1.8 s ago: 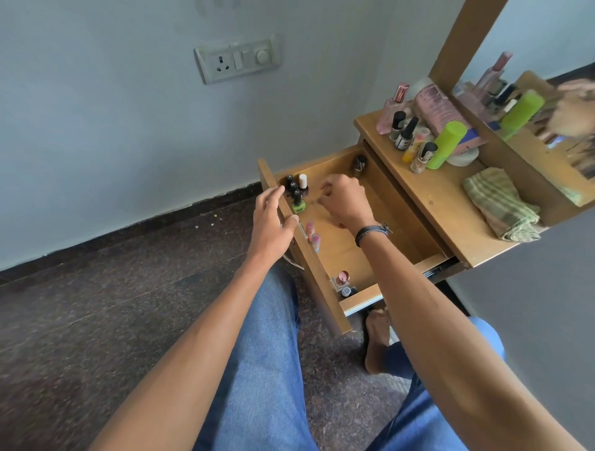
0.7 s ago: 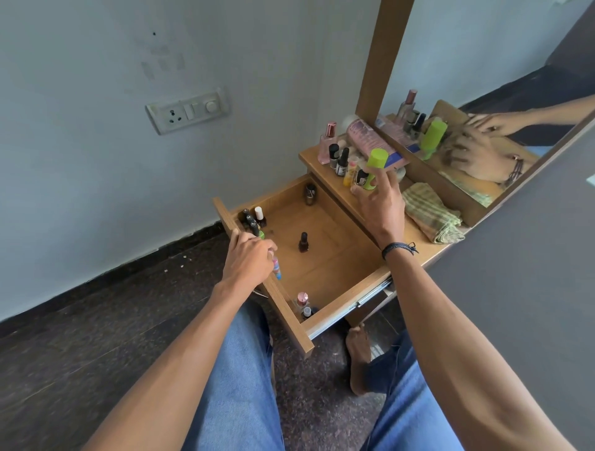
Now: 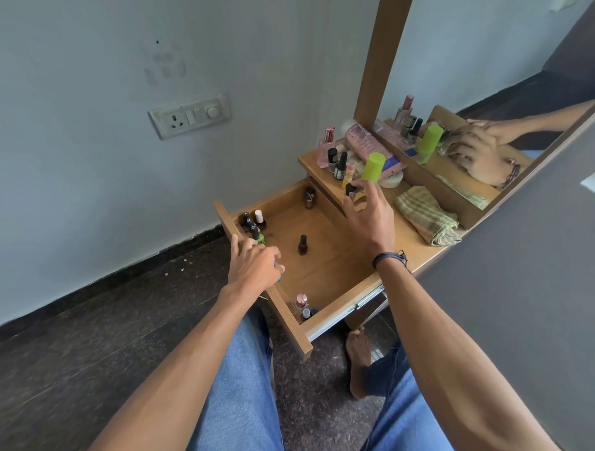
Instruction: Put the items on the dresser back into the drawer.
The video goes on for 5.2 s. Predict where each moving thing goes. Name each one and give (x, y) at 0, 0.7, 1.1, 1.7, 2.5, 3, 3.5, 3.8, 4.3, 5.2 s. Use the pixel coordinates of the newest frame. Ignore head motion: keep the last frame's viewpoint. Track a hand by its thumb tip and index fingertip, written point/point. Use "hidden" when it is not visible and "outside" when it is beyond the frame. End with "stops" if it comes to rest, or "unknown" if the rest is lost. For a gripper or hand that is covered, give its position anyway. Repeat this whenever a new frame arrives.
glitter nail polish with black cap: (351, 192) (311, 210) (301, 206) (308, 193) stops
pale nail polish with black cap: (332, 160) (332, 160) (332, 160) (332, 160) (332, 160) (332, 160) (331, 156) (324, 153) (301, 199) (287, 241)
left hand: (284, 263)/(279, 253) (289, 240)/(283, 235) (288, 238)/(286, 238) (286, 241)/(282, 238) stops
right hand: (347, 198)/(356, 187) (308, 216)/(311, 200) (301, 210)/(302, 199) (303, 217)/(301, 217) (315, 198)/(311, 194) (330, 152)/(338, 143) (332, 156)/(339, 150) (325, 153)/(328, 146) (303, 206)/(305, 197) (308, 215)/(313, 211)

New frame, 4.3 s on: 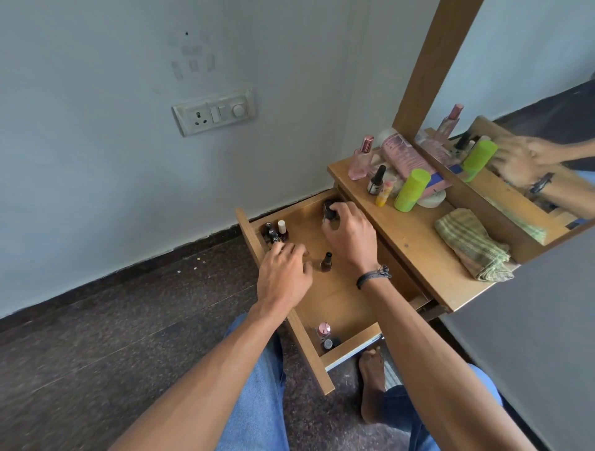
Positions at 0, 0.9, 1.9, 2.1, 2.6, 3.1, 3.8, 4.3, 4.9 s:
glitter nail polish with black cap: (338, 208) (338, 208) (339, 205) (337, 206) (338, 215) (342, 217) stops
pale nail polish with black cap: (330, 214) (313, 261) (313, 261) (313, 261) (313, 261) (313, 261) (313, 261) (313, 261) (312, 270)
left hand: (307, 261)/(304, 252) (307, 260)/(305, 254) (306, 259)/(305, 254) (306, 259)/(305, 254) (306, 259)/(304, 257) (306, 259)/(305, 255) (305, 260)/(305, 256) (301, 263)/(304, 255) (295, 266)/(300, 254)
right hand: (331, 221)/(334, 211) (333, 230)/(339, 225) (337, 222)/(335, 208) (334, 217)/(339, 197) (342, 216)/(341, 216) (348, 224)/(346, 215) (342, 235)/(338, 239) (318, 253)/(307, 252) (304, 265)/(307, 267)

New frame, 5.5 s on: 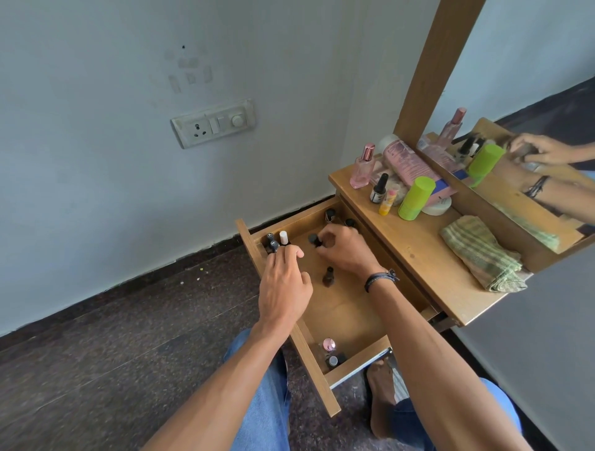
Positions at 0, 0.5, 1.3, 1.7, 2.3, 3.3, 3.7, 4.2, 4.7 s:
glitter nail polish with black cap: (351, 224) (351, 224) (351, 224) (351, 229) (350, 233) (343, 229) (340, 231) (340, 220) (339, 220)
pale nail polish with black cap: (316, 242) (333, 234) (334, 237) (329, 237) (341, 220) (342, 217) (340, 216) (339, 215) (334, 217)
left hand: (297, 275)/(299, 256) (298, 277)/(300, 259) (323, 240)/(321, 222) (328, 240)/(330, 227) (342, 224)/(339, 212) (330, 219)/(336, 210) (329, 216)/(338, 204) (329, 220)/(338, 210) (319, 222)/(333, 210)
right hand: (318, 248)/(319, 240) (330, 241)/(332, 240) (344, 254)/(346, 249) (353, 247)/(353, 236) (356, 240)/(353, 226) (349, 242)/(346, 223) (342, 244)/(341, 226) (344, 239)/(342, 222) (344, 242)/(344, 216)

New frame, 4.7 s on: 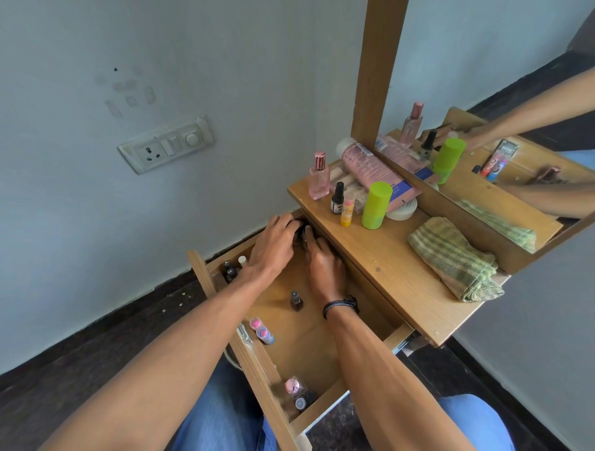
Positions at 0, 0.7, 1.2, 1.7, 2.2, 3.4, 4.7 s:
dark brown nail polish bottle: (296, 301) (296, 301) (296, 301) (296, 301) (296, 301) (296, 301) (326, 265)
left hand: (283, 239)/(296, 224) (281, 241)/(288, 225) (283, 254)/(287, 235) (296, 250)/(298, 241) (290, 253)/(286, 241) (273, 322)/(264, 293) (271, 324)/(265, 296)
right hand: (313, 256)/(310, 229) (307, 248)/(312, 242) (302, 256)/(300, 254) (307, 253)/(308, 256) (309, 257)/(309, 261) (295, 317)/(301, 289) (312, 269)/(321, 294)

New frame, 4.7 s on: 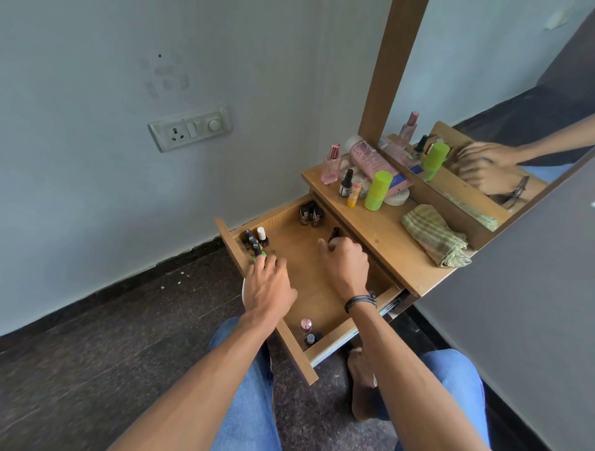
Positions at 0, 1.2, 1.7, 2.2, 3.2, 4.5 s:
lime green bottle: (377, 190) (333, 242) (342, 245) stops
left hand: (286, 283)/(280, 261) (287, 281)/(280, 263) (287, 278)/(280, 260) (287, 278)/(280, 260) (285, 281)/(281, 260) (347, 193)/(343, 177)
right hand: (324, 238)/(329, 259) (328, 247)/(341, 243) (340, 252)/(348, 261) (341, 255)/(347, 267) (342, 195)/(360, 192) (362, 198)/(366, 206)

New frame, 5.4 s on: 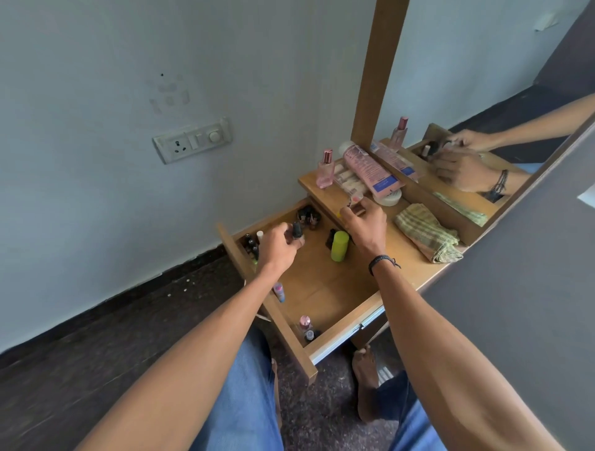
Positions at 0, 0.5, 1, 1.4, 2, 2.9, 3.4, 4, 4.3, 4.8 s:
dark brown nail polish bottle: (331, 239) (331, 239) (331, 239) (331, 239) (333, 233) hidden hidden (270, 250) stops
yellow lip balm with pink cap: (352, 202) (334, 267) stops
black nail polish with white label: (297, 233) (310, 245) (325, 248) stops
left hand: (303, 239)/(297, 236) (313, 253)/(308, 244) (323, 256)/(322, 243) (317, 239)/(330, 231) (330, 237)/(330, 234) (285, 240)/(281, 235) (264, 242)/(261, 245) (269, 248)/(267, 233) (266, 245)/(267, 238) (263, 244)/(260, 239)
right hand: (342, 210)/(346, 214) (332, 274)/(337, 276) stops

